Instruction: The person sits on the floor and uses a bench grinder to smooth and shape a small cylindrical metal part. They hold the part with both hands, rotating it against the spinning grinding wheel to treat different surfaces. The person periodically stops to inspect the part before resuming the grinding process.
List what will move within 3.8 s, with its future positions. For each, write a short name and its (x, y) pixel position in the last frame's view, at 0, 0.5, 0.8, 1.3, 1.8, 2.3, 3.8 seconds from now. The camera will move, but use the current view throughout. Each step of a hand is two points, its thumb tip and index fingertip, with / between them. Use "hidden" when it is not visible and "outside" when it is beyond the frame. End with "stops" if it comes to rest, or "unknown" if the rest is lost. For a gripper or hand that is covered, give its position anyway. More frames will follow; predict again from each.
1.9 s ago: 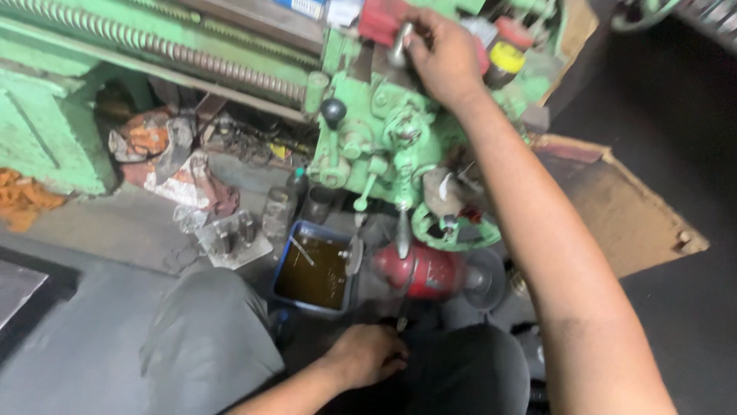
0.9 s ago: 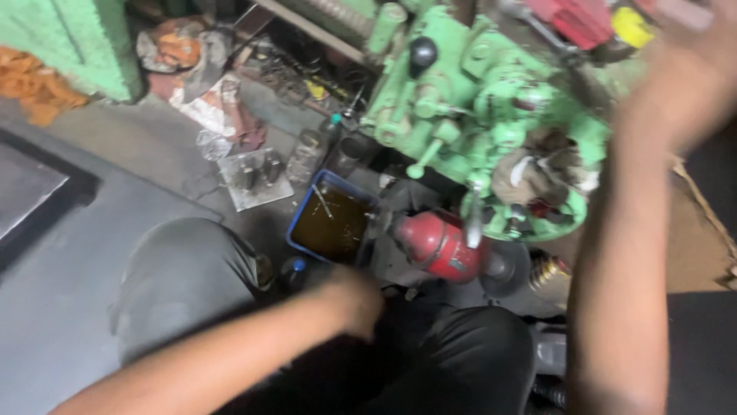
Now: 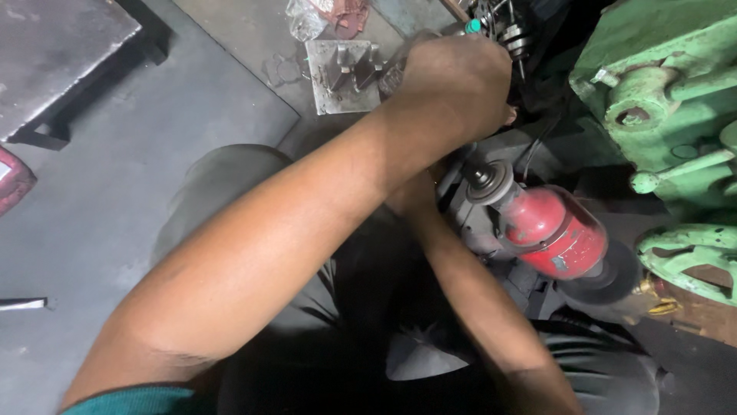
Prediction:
left hand: (508, 119)/(482, 85) (475, 126)/(465, 99) (472, 119)/(467, 108) (439, 148)/(443, 146) (597, 385)/(575, 374) outside unknown
right hand: (380, 171)/(389, 153) (362, 153)/(370, 145) (334, 201)/(341, 196) (326, 194)/(332, 194) outside outside outside

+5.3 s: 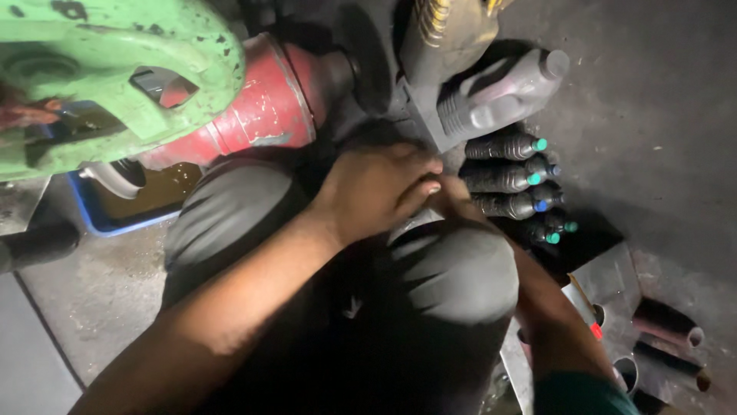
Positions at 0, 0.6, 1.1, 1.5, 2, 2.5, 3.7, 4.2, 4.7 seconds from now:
metal shaft with round disc (crankshaft half): hidden (493, 167) (437, 138) (425, 132) (434, 123) (423, 129) (410, 128) (409, 131) (433, 121)
left hand: (430, 189)/(429, 172) (464, 180)/(499, 193) (433, 160)/(436, 144) (425, 145)/(430, 142) (429, 145)/(434, 134) (420, 149)/(426, 142) (407, 148)/(414, 147) (394, 138)/(411, 133) (425, 143)/(430, 132)
right hand: (428, 190)/(432, 192) (486, 221)/(474, 187) (463, 108)/(438, 126) (450, 93)/(428, 121) (457, 86)/(431, 116) (444, 93)/(431, 121) (434, 88)/(417, 124) (419, 93)/(419, 122) (459, 89)/(438, 114)

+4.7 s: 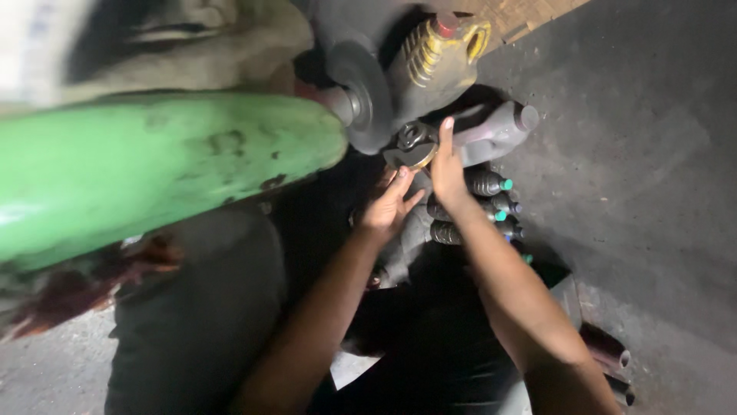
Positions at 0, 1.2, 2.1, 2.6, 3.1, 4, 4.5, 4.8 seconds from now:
right hand: (445, 126)/(416, 142) (442, 113)/(414, 145) (443, 117)/(410, 137) (436, 123)/(408, 152) (442, 122)/(410, 145) (437, 117)/(413, 141) (445, 121)/(415, 140) (428, 122)/(410, 154)

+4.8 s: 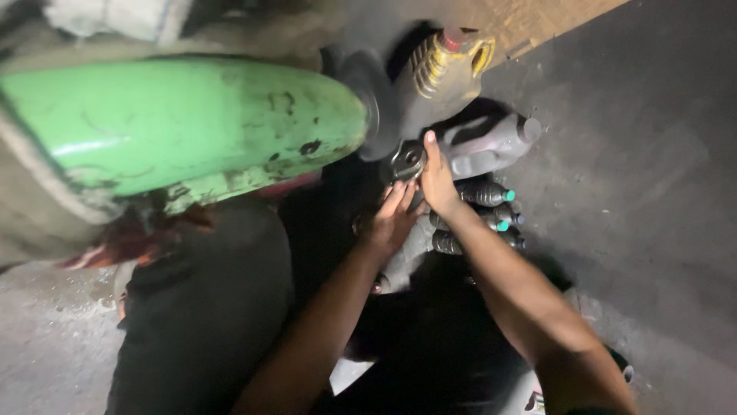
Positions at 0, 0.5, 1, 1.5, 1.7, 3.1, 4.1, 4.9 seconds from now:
metal shaft with round disc (crankshaft half): (405, 164) (404, 162) (418, 154) (424, 159) (419, 149) (497, 384) (401, 203) (401, 182)
left hand: (399, 189)/(404, 179) (398, 186)/(402, 177) (411, 181)/(411, 176) (405, 180)/(408, 170) (403, 180)/(412, 168) outside/(512, 378) (371, 190)/(364, 188) (384, 194)/(372, 186)
right hand: (433, 135)/(414, 167) (435, 132)/(409, 156) (451, 121)/(421, 139) (452, 132)/(430, 131) (457, 119)/(425, 140) (553, 363)/(601, 339) (407, 221)/(410, 221) (403, 202)/(409, 197)

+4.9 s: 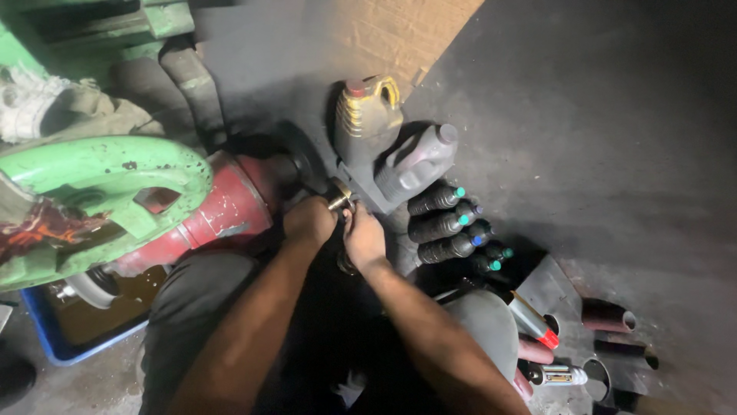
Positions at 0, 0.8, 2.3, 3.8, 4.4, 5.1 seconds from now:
right hand: (347, 211)/(353, 206) (341, 198)/(355, 187) (348, 208)/(351, 198) (348, 213)/(356, 213) (344, 201)/(354, 201) (343, 203)/(355, 203)

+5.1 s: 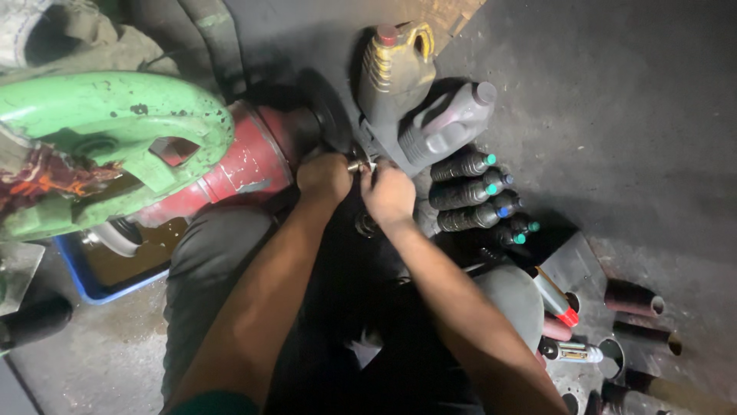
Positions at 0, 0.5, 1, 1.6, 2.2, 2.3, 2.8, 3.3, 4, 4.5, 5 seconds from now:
metal shaft with round disc (crankshaft half): (360, 164) (366, 164) (365, 156) (371, 153) (361, 159) (357, 159) (366, 155) (376, 148) (368, 164) (369, 151) (381, 141)
left hand: (350, 168)/(342, 170) (354, 176)/(343, 171) (354, 165)/(348, 169) (362, 169)/(351, 167) (356, 168)/(350, 169) (354, 166)/(350, 167) (355, 165)/(350, 165) (348, 131)/(343, 142) (332, 156)/(330, 168) (325, 143)/(330, 161) (362, 147)/(358, 159)
right hand: (365, 167)/(377, 167) (367, 173)/(375, 166) (366, 155)/(379, 150) (376, 169)/(382, 168) (368, 153)/(380, 155) (363, 144)/(378, 145) (364, 152)/(379, 147) (380, 161)/(375, 162) (365, 170)/(375, 175) (369, 158)/(371, 157) (384, 157)/(381, 153)

